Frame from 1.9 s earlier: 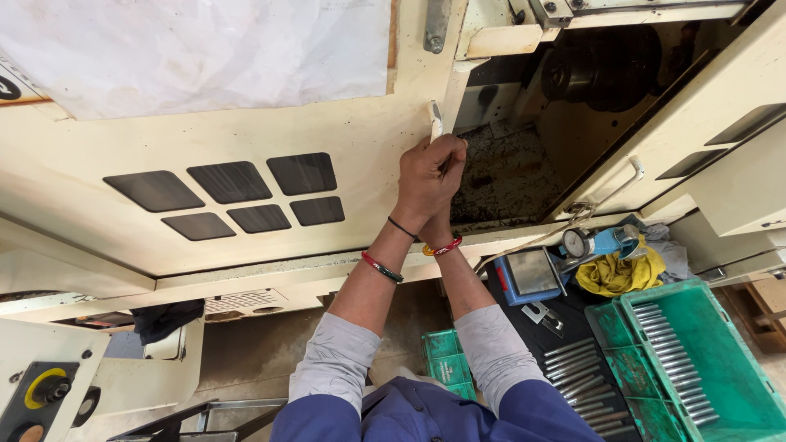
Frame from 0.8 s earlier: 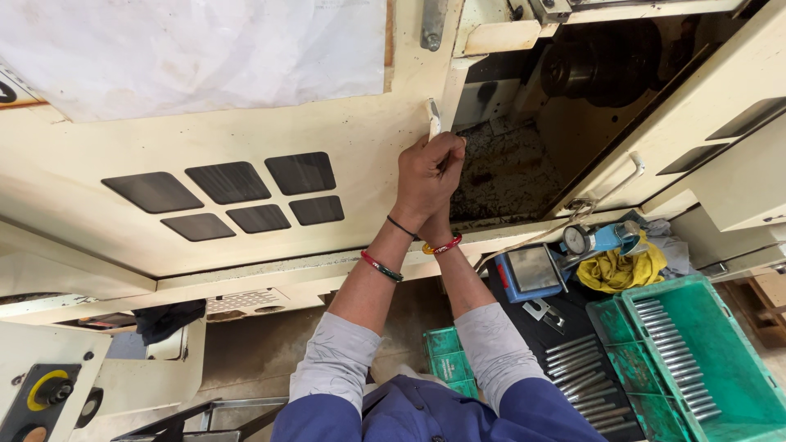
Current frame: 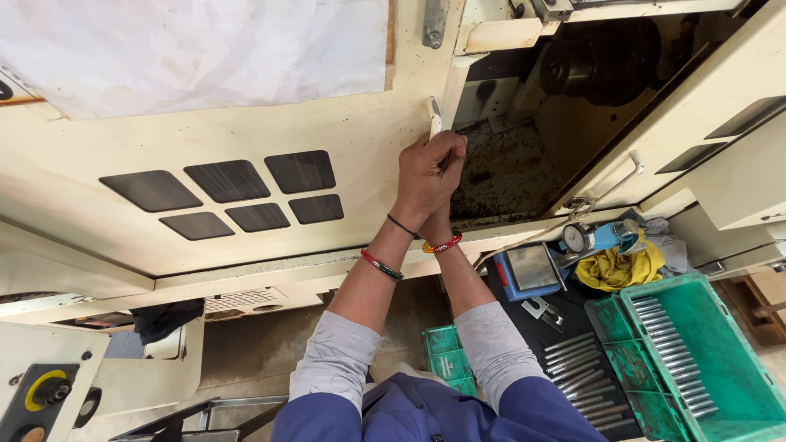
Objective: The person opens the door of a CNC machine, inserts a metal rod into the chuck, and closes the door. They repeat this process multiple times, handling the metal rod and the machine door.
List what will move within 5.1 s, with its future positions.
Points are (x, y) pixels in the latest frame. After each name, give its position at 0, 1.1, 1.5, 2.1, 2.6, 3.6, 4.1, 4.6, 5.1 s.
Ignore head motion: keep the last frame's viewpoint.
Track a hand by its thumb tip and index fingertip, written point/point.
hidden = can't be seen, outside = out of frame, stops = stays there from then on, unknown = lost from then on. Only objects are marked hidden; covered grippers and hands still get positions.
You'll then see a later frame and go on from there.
cream sliding machine door: (222, 120) (222, 120) (214, 130) (26, 164) outside outside outside outside outside
steel rod: hidden hidden hidden hidden (286, 212) (281, 123) (244, 121) stops
steel rod: hidden hidden hidden hidden (257, 122) (309, 140) (276, 137) (266, 155) (269, 164)
left hand: (461, 150)/(459, 150) (460, 155)/(459, 151) (458, 170)/(453, 166) (281, 194)/(278, 190) (138, 232)/(168, 234) (87, 241)/(113, 248) (87, 239)/(113, 246) (91, 236)/(115, 242) (94, 243)/(117, 249)
right hand: (406, 187)/(416, 162) (418, 189)/(421, 168) (439, 193)/(433, 178) (298, 236)/(289, 224) (298, 182)/(303, 181) (312, 117)/(329, 117) (270, 111)/(295, 100) (253, 118)/(272, 105) (257, 133)/(276, 111)

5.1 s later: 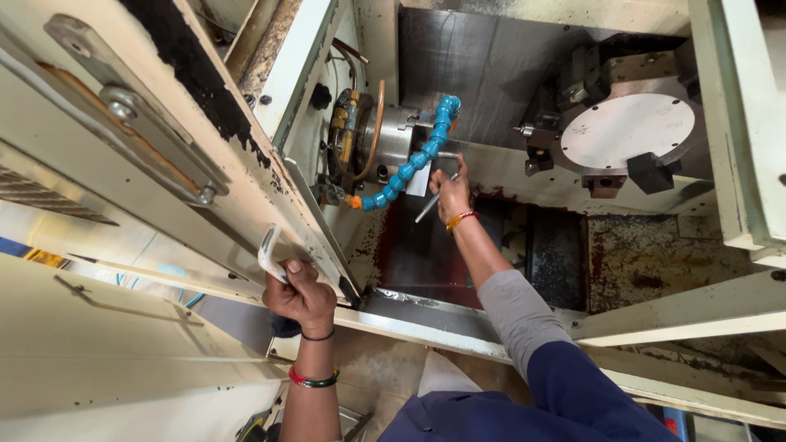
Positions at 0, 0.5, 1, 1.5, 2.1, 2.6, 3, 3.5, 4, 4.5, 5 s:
cream sliding machine door: (135, 196) (139, 193) (222, 164) (273, 178) (312, 184) (325, 175) (383, 175) (460, 200) (493, 207) (490, 206) (526, 216)
steel rod: (436, 199) (433, 200) (391, 276) hidden hidden hidden (498, 428) outside outside outside outside
left hand: (290, 262)/(301, 267) (291, 256)/(302, 258) (290, 217)/(299, 223) (308, 209)/(310, 205) (414, 226)/(416, 226) (532, 256)/(525, 247) (618, 282)/(602, 280) (685, 310)/(663, 306) (718, 323)/(695, 312) (712, 331)/(694, 302) (681, 407)/(669, 363)
right hand: (435, 164)/(459, 145) (433, 165)/(459, 144) (371, 259)/(367, 246) outside/(275, 428) outside outside/(237, 435) (486, 359)/(483, 359) outside (629, 441)/(625, 438) (691, 439)/(699, 441) (714, 431)/(727, 428)

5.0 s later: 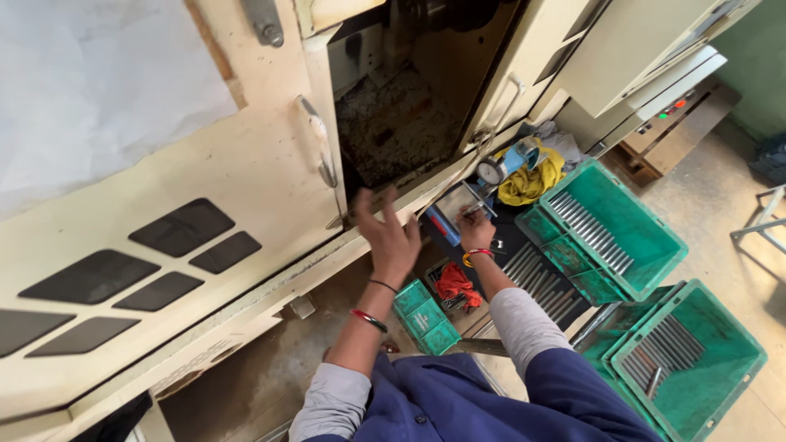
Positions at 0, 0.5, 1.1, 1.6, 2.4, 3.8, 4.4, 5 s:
left hand: (411, 215)/(382, 194) (466, 214)/(464, 192) (469, 205)/(469, 198) (467, 206)/(467, 203) (469, 201)/(468, 201) (472, 198)/(472, 196) (471, 199)/(470, 197) (468, 217)/(464, 212)

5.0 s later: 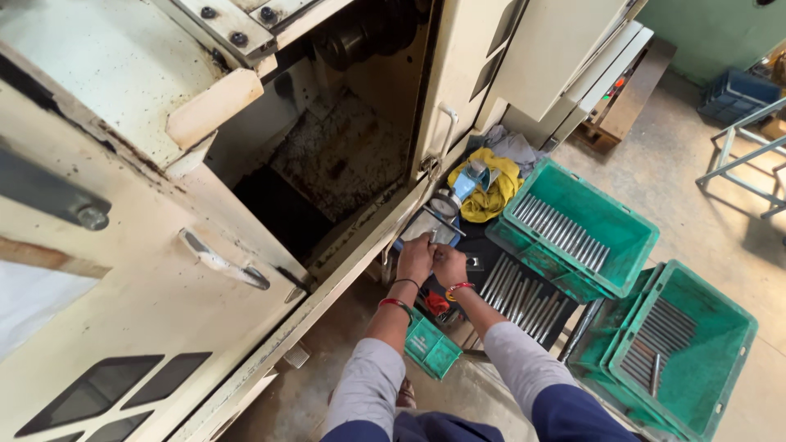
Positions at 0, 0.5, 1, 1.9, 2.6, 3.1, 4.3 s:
steel rod: hidden (399, 310) (355, 364) (356, 367) (323, 372) (260, 408) (300, 403)
silver snap gauge: hidden (450, 265) (450, 265) (442, 269) (360, 341) (298, 363) (333, 397)
dark snap gauge: (474, 263) (474, 263) (468, 266) hidden (363, 373) (360, 388) (305, 401)
left hand: (436, 242)/(431, 236) (408, 307)/(404, 304) (362, 358)/(359, 354) (361, 360)/(360, 357) (340, 359)/(330, 367) (291, 382)/(284, 406) (295, 421)/(286, 407)
right hand: (428, 245)/(428, 240) (458, 276)/(472, 243) (452, 278)/(462, 259) (426, 284)/(441, 267) (356, 351)/(345, 343) (344, 347)/(349, 350) (311, 343)/(324, 381)

